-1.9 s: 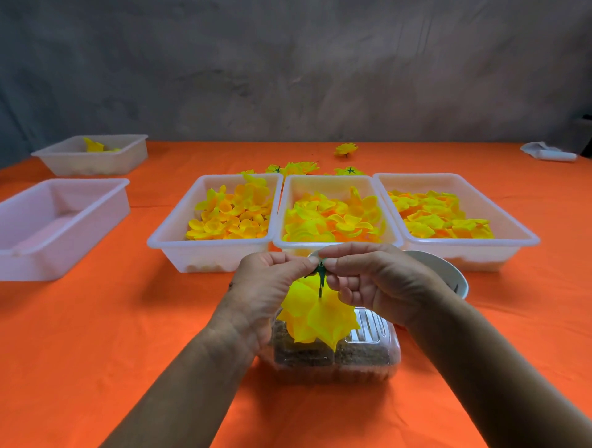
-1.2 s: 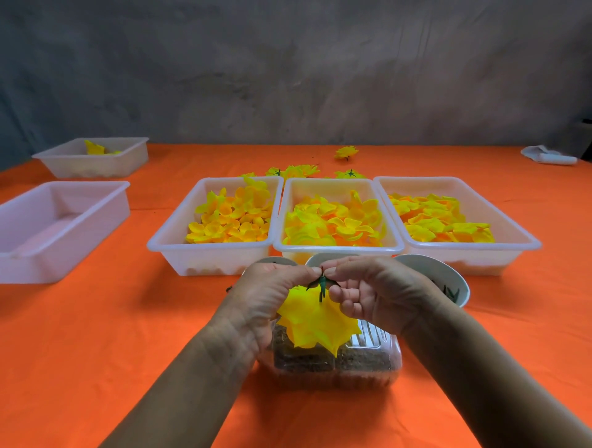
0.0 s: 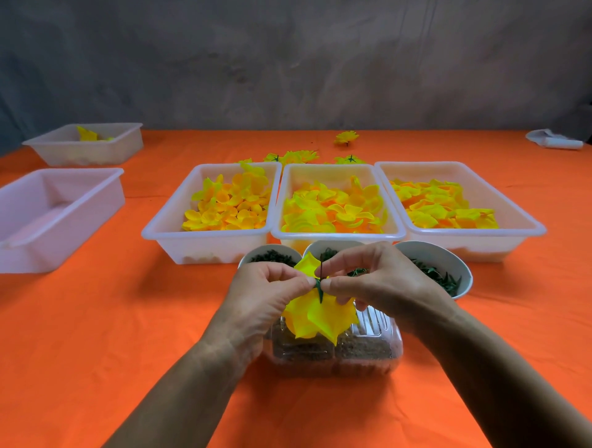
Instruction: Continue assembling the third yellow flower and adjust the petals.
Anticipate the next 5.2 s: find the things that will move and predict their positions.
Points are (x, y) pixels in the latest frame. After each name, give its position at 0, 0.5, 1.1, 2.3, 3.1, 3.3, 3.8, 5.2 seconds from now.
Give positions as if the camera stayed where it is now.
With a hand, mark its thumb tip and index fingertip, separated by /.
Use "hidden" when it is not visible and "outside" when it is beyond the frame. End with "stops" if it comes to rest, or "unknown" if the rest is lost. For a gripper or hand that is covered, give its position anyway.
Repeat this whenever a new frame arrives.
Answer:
left hand: (316, 278)/(312, 282) (314, 279)/(312, 286) (312, 293)/(310, 305) (319, 292)/(320, 287) (312, 297)/(318, 281) (302, 291)/(307, 279) (324, 294)/(325, 279) (327, 293)/(321, 285)
right hand: (317, 285)/(312, 277) (315, 283)/(314, 279) (312, 294)/(317, 293) (314, 288)/(322, 293) (325, 293)/(317, 286) (332, 282)/(322, 277) (312, 289)/(313, 288) (320, 290)/(318, 286)

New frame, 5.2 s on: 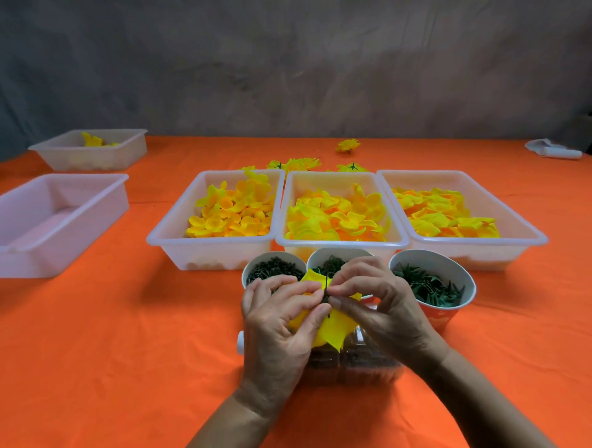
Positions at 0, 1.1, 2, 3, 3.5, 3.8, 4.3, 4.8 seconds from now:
left hand: (332, 302)/(326, 293) (319, 302)/(318, 288) (333, 297)/(330, 287) (315, 303)/(321, 286) (333, 276)/(329, 274) (332, 276)/(330, 281) (333, 280)/(329, 282) (278, 304)/(291, 283)
right hand: (325, 298)/(324, 295) (321, 291)/(327, 295) (325, 298)/(321, 288) (312, 294)/(313, 284) (314, 297)/(320, 294) (316, 296)/(322, 299) (309, 297)/(317, 298) (314, 293)/(318, 295)

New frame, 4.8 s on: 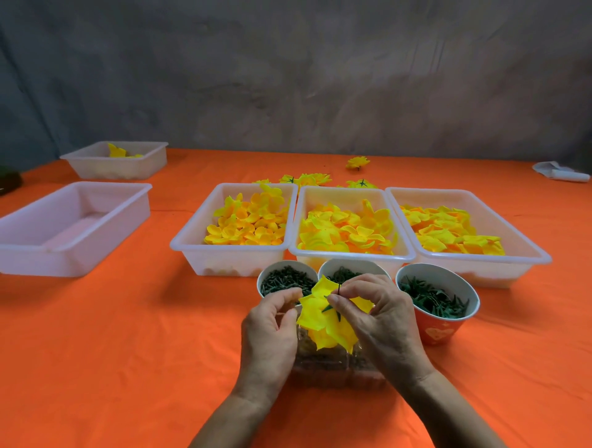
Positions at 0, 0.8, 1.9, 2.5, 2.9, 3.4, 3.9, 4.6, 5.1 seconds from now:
yellow artificial rose: (333, 316) (335, 286) (392, 210) (356, 218) (358, 207) (358, 217) (363, 213) (365, 218) (374, 221)
green plastic calyx: (334, 306) (338, 273) hidden hidden hidden hidden hidden hidden hidden
left hand: (292, 308)/(305, 288) (338, 314)/(338, 316) (335, 273)/(332, 269) (343, 199)/(335, 203) (346, 179)/(337, 189) (328, 199)/(326, 193) (367, 229)/(360, 222) (375, 225)/(371, 208) (340, 209)/(349, 237)
right hand: (326, 299)/(330, 300) (331, 261)/(335, 266) (388, 217)/(385, 214) (358, 223)/(348, 218) (343, 229)/(343, 226) (351, 231)/(354, 239) (356, 228)/(350, 222) (348, 236)/(349, 229) (360, 242)/(356, 235)

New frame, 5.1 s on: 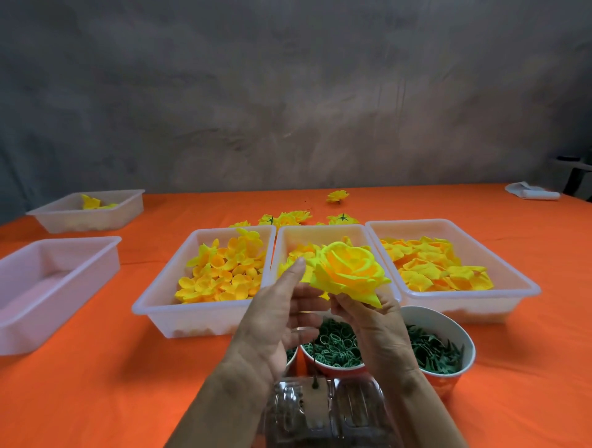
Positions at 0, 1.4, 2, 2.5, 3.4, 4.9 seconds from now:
yellow artificial rose: (348, 271) (335, 274) (333, 279) (334, 282) (328, 291) (333, 287)
left hand: (310, 261)/(323, 291) (296, 263)/(305, 274) (302, 268)/(303, 279) (315, 289)/(303, 282) (310, 299)/(295, 278) (296, 280)/(285, 269)
right hand: (336, 296)/(331, 288) (329, 295)/(325, 297) (319, 297)/(320, 289) (323, 299)/(323, 292) stops

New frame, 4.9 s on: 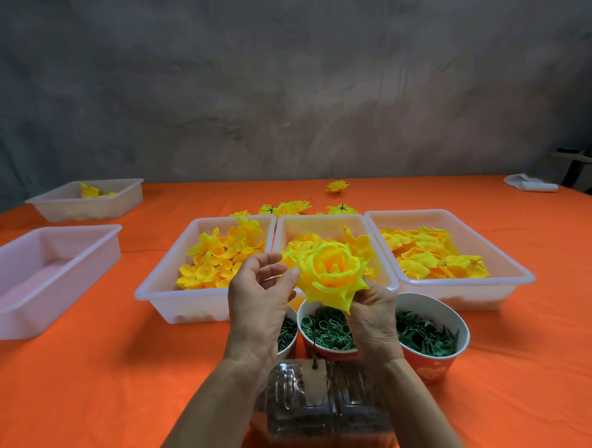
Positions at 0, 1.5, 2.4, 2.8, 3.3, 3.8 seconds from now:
yellow artificial rose: (332, 273) (329, 269) (314, 254) (317, 238) (320, 225) (330, 206)
left hand: (297, 266)/(286, 255) (312, 283)/(306, 278) (286, 253)/(288, 255) (297, 243)/(293, 238) (299, 226)/(297, 219) (293, 231)/(293, 221)
right hand: (323, 289)/(324, 273) (326, 287)/(327, 283) (315, 269)/(313, 268) (316, 252)/(313, 249) (319, 240)/(316, 231) (327, 221)/(329, 217)

